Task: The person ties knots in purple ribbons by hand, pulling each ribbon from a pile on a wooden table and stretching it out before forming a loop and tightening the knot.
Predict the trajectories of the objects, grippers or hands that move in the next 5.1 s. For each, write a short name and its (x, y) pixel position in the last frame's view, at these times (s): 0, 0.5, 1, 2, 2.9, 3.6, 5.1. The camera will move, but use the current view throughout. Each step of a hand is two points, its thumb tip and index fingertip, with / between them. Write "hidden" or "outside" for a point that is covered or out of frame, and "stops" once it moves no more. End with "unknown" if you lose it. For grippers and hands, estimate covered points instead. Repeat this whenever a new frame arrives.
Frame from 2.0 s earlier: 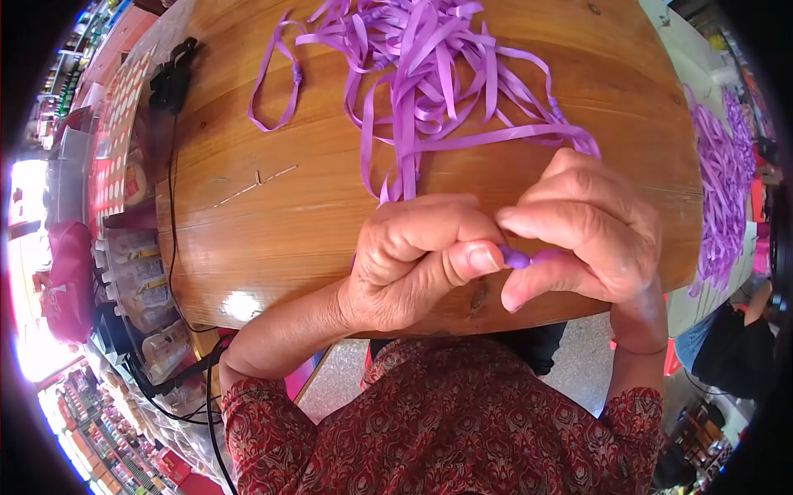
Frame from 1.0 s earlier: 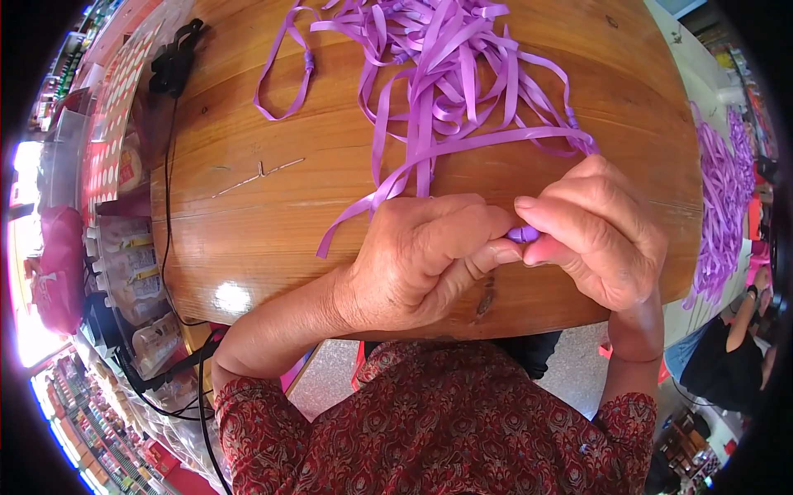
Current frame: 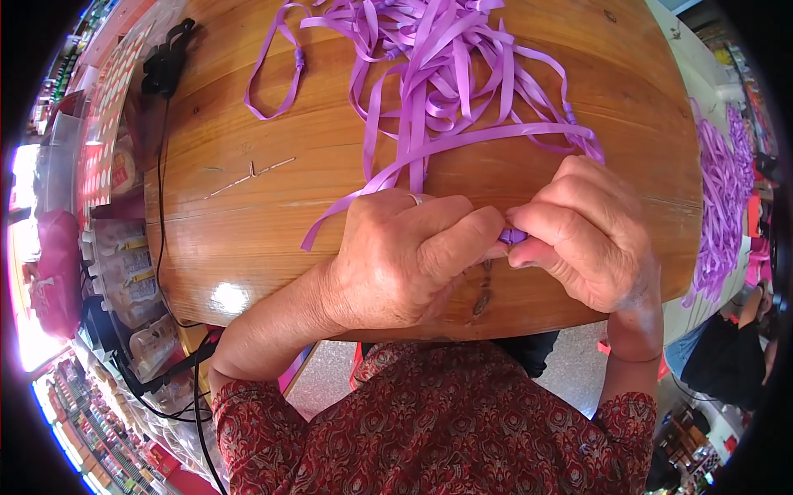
purple ribbon with beads: (513, 235) (510, 237) (515, 252) (513, 227) (719, 235) hidden hidden
purple ribbon with beads: (567, 109) (567, 109) (567, 109) (567, 109) (567, 109) (567, 109) (757, 221)
left hand: (483, 257)/(491, 226) (483, 248)/(483, 218) (471, 278)/(490, 233) (499, 255)/(493, 220) (408, 149)/(414, 108) (441, 168)/(448, 155) (471, 178)/(474, 159)
right hand: (508, 268)/(523, 217) (503, 267)/(526, 224) (500, 272)/(533, 244) (570, 205)/(524, 241) unknown

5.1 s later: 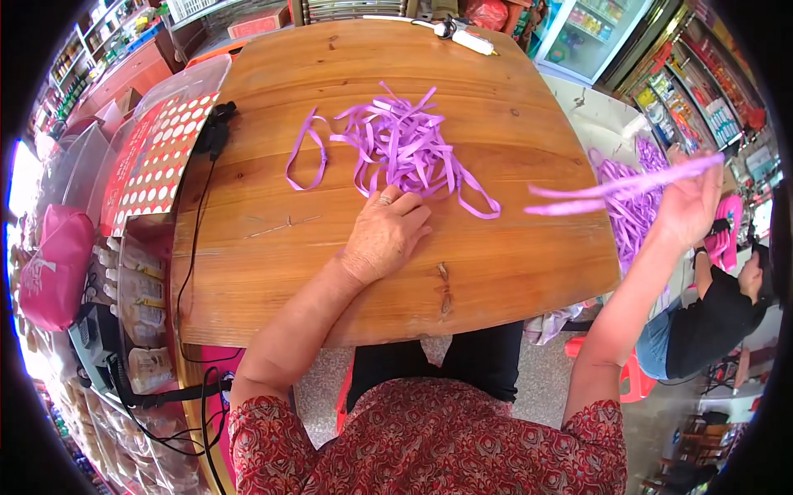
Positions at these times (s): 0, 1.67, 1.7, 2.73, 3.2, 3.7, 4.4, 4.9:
left hand: (424, 231)/(425, 217) (405, 205)/(406, 172) (408, 205)/(411, 176) (400, 201)/(400, 195) (405, 210)/(405, 200) (411, 211)/(410, 202) (420, 214)/(423, 200) (426, 216)/(428, 201)
right hand: (707, 167)/(714, 152) (432, 213)/(430, 206) (429, 217)/(428, 210) (455, 187)/(449, 175) (442, 210)/(432, 190) (439, 226)/(431, 218) (441, 206)/(429, 188) (437, 216)/(423, 195)

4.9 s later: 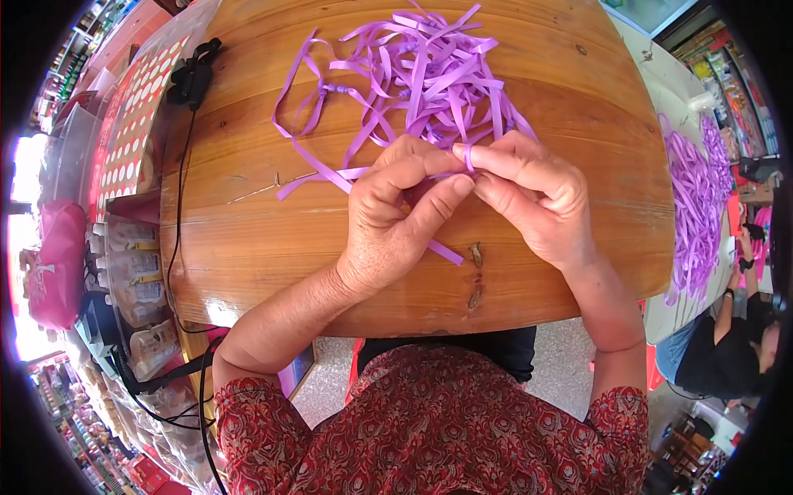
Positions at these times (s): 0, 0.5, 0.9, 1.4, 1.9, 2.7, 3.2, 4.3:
purple ribbon with beads: (339, 89) (340, 94) (345, 93) (359, 106) stops
left hand: (465, 184)/(470, 163) (457, 178)/(458, 175) (457, 187)/(460, 184) (466, 198)/(462, 189) (461, 183)/(455, 177) (460, 192)/(460, 176) (453, 190)/(455, 174) (468, 210)/(474, 191)
right hand: (482, 185)/(464, 154) (476, 184)/(467, 151) (485, 202)/(467, 169) (490, 209)/(476, 175) (477, 193)/(485, 176) (484, 185)/(491, 170) (488, 185)/(492, 175) (494, 192)/(495, 188)

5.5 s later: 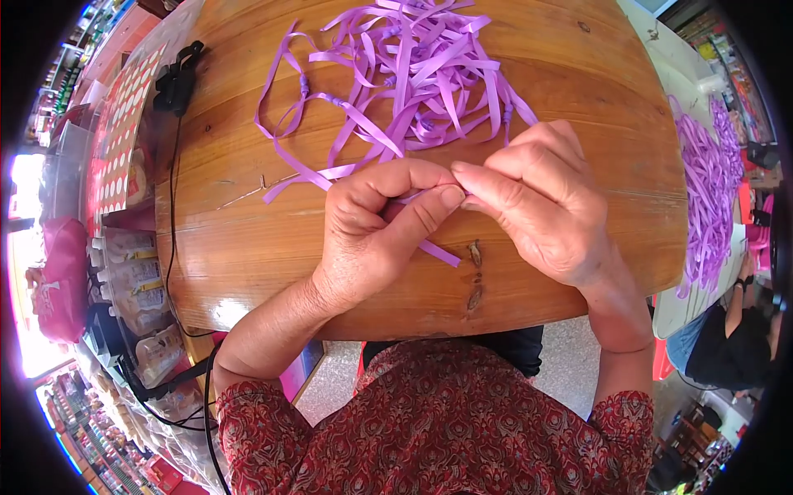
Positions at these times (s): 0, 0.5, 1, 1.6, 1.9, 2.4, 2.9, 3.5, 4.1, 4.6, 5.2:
purple ribbon with beads: (335, 100) (332, 100) (336, 100) (328, 100) (375, 182) (455, 142) (495, 142) (470, 85) (361, 140) (336, 141) (341, 146)
left hand: (454, 194)/(461, 186) (438, 174)/(441, 172) (445, 189)/(447, 184) (442, 174)/(444, 171) (493, 293)/(503, 279) (142, 133)/(161, 98) (249, 76)/(179, 48) (357, 110)/(351, 103) (499, 128)/(505, 115) (474, 129)/(474, 113) (499, 150)/(498, 144)
right hand: (475, 207)/(466, 171) (493, 182)/(488, 138) (487, 201)/(481, 157) (486, 184)/(486, 156) (433, 257)/(407, 185) (543, 164)/(532, 156) (531, 140)/(515, 121) (566, 107)/(556, 87) (525, 133)/(520, 111) (538, 124)/(536, 112) (548, 126)/(542, 109)

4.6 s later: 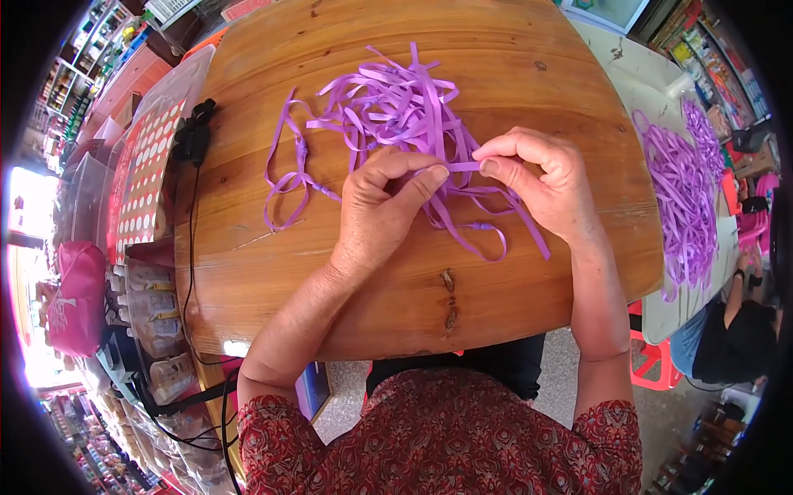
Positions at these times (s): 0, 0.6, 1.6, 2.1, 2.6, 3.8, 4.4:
left hand: (437, 178)/(436, 164) (455, 192)/(454, 187) (438, 179)/(438, 182) (439, 179)/(437, 169) (443, 181)/(442, 171) (441, 190)/(442, 189) (447, 189)/(445, 182)
right hand: (485, 166)/(483, 157) (490, 167)/(485, 154) (474, 196)/(465, 180) (485, 187)/(463, 175) (458, 187)/(447, 162) (468, 211)/(446, 182) (464, 191)/(468, 178)

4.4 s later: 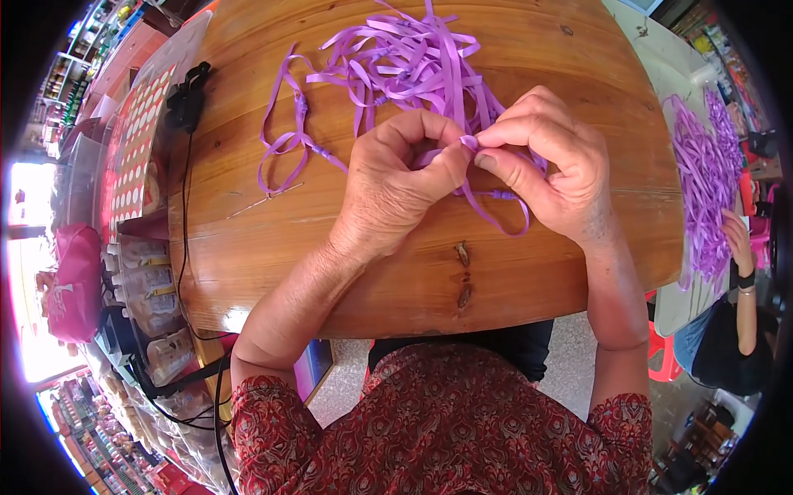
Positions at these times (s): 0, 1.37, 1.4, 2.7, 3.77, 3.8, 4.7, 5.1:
purple ribbon with beads: (331, 158) (337, 154) (337, 155) (333, 153) (472, 108) (476, 108) (458, 167) (423, 74)
left hand: (467, 150)/(464, 143) (459, 147)/(462, 134) (460, 148)/(464, 135) (467, 146)/(472, 141) (442, 134)/(442, 129) (436, 132)/(435, 126) (453, 169)/(457, 170) (257, 142)/(258, 142)
right hand: (487, 154)/(493, 138) (492, 150)/(493, 141) (494, 151)/(494, 142) (489, 165)/(475, 114) (689, 78)/(676, 56) (688, 78)/(675, 59) (465, 186)/(462, 146) (646, 81)/(636, 63)

